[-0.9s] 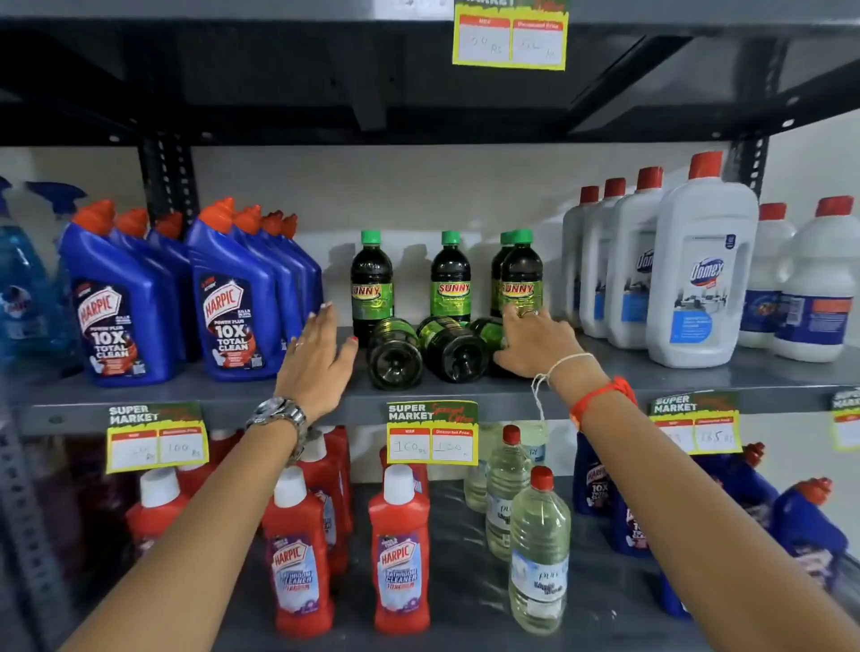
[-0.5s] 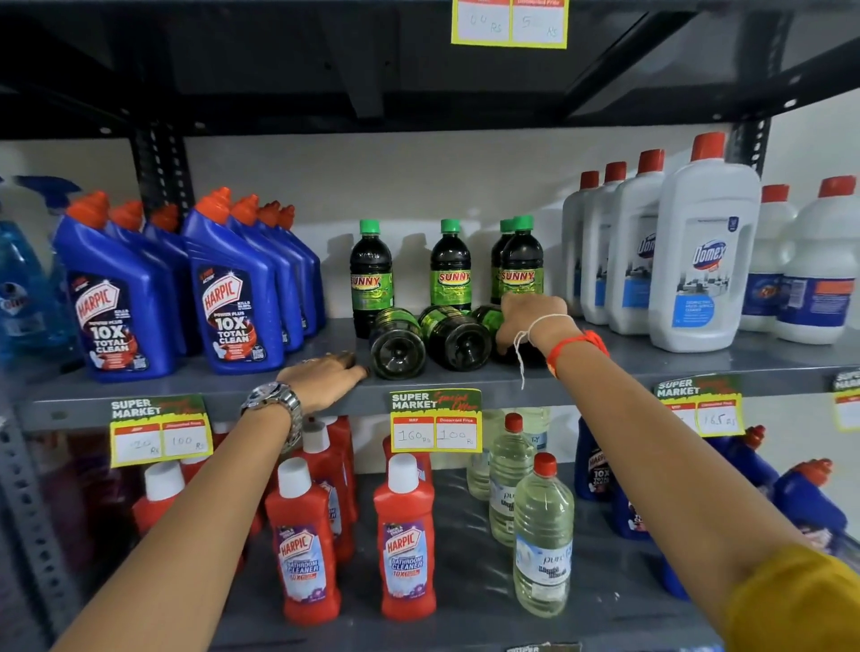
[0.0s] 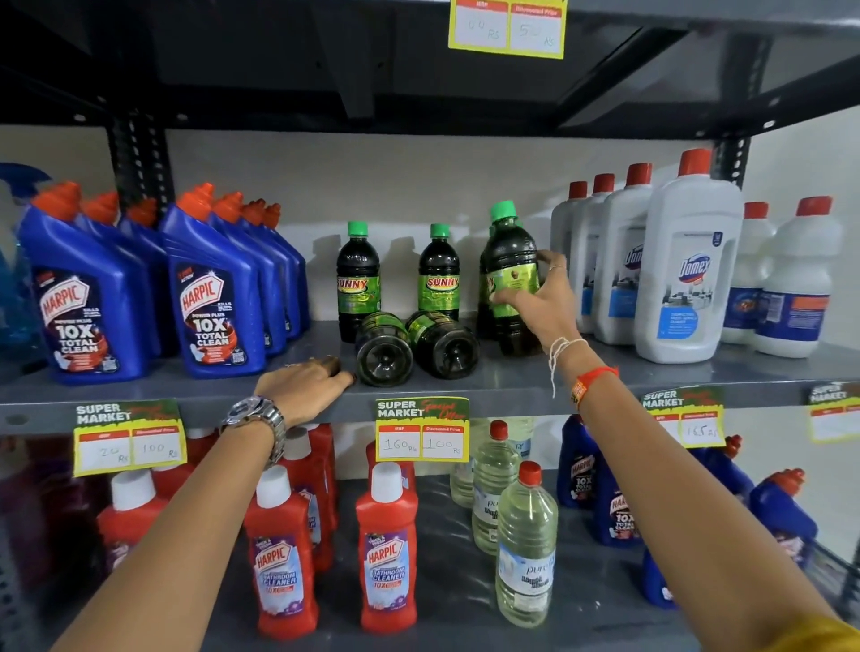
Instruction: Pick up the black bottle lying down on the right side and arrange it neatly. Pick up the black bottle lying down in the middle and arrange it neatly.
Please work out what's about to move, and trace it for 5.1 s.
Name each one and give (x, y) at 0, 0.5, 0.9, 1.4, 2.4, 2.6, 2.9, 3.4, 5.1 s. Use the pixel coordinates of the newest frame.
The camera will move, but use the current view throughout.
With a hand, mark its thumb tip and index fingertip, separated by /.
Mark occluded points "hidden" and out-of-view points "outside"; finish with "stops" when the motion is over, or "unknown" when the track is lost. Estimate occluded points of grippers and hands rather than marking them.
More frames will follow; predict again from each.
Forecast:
black Sunny bottle with green cap: (512, 282) (524, 298) stops
black Sunny bottle with green cap: (443, 344) (443, 344) (443, 344) (443, 344) (440, 343) (438, 294) (448, 282) (448, 296) (442, 294)
right hand: (492, 297)/(533, 259) (485, 322)/(556, 287) (508, 323)/(535, 307) (492, 328)/(550, 301) (409, 329)/(438, 322) (417, 298)/(457, 280) (428, 303)/(479, 262) (413, 320)/(482, 274) (433, 310)/(462, 272)

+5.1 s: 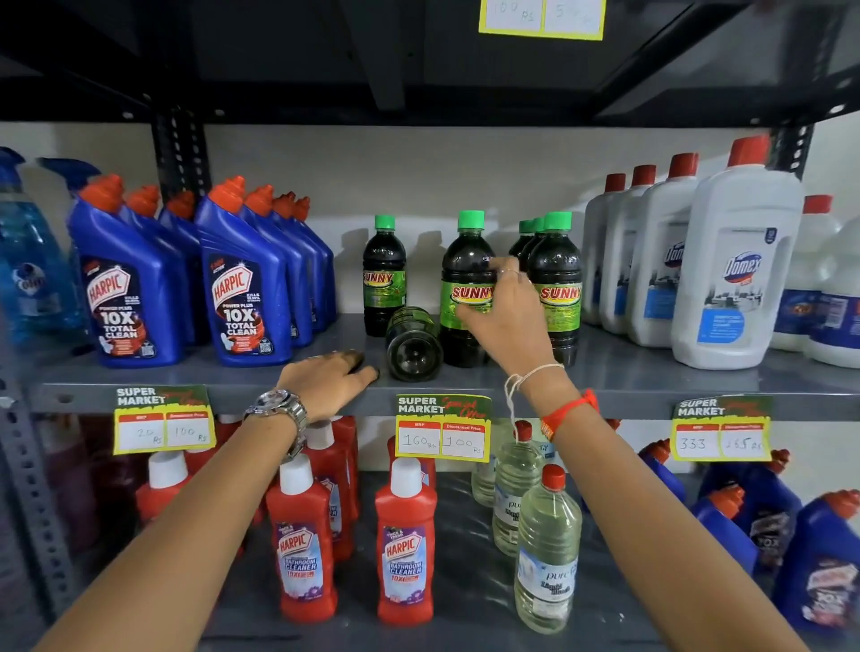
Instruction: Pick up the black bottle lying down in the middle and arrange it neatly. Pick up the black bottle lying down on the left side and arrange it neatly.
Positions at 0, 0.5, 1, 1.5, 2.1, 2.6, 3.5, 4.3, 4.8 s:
black Sunny bottle with green cap: (413, 343) (407, 347) (415, 345) (365, 267) (368, 289) (374, 289) (378, 288) stops
left hand: (363, 377)/(370, 357) (358, 374)/(338, 366) (359, 373)/(337, 375) (359, 372)/(340, 365) (357, 372)/(340, 366) (359, 371)/(342, 358) (387, 334)/(367, 301) (395, 342)/(368, 313) (393, 371)/(354, 348)
right hand: (457, 307)/(489, 268) (375, 329)/(391, 312) (375, 329)/(399, 308) (345, 269)/(379, 206) (344, 311)/(408, 253) (346, 323)/(412, 271) (447, 347)/(501, 299) (443, 344)/(488, 305) (524, 344)/(599, 299)

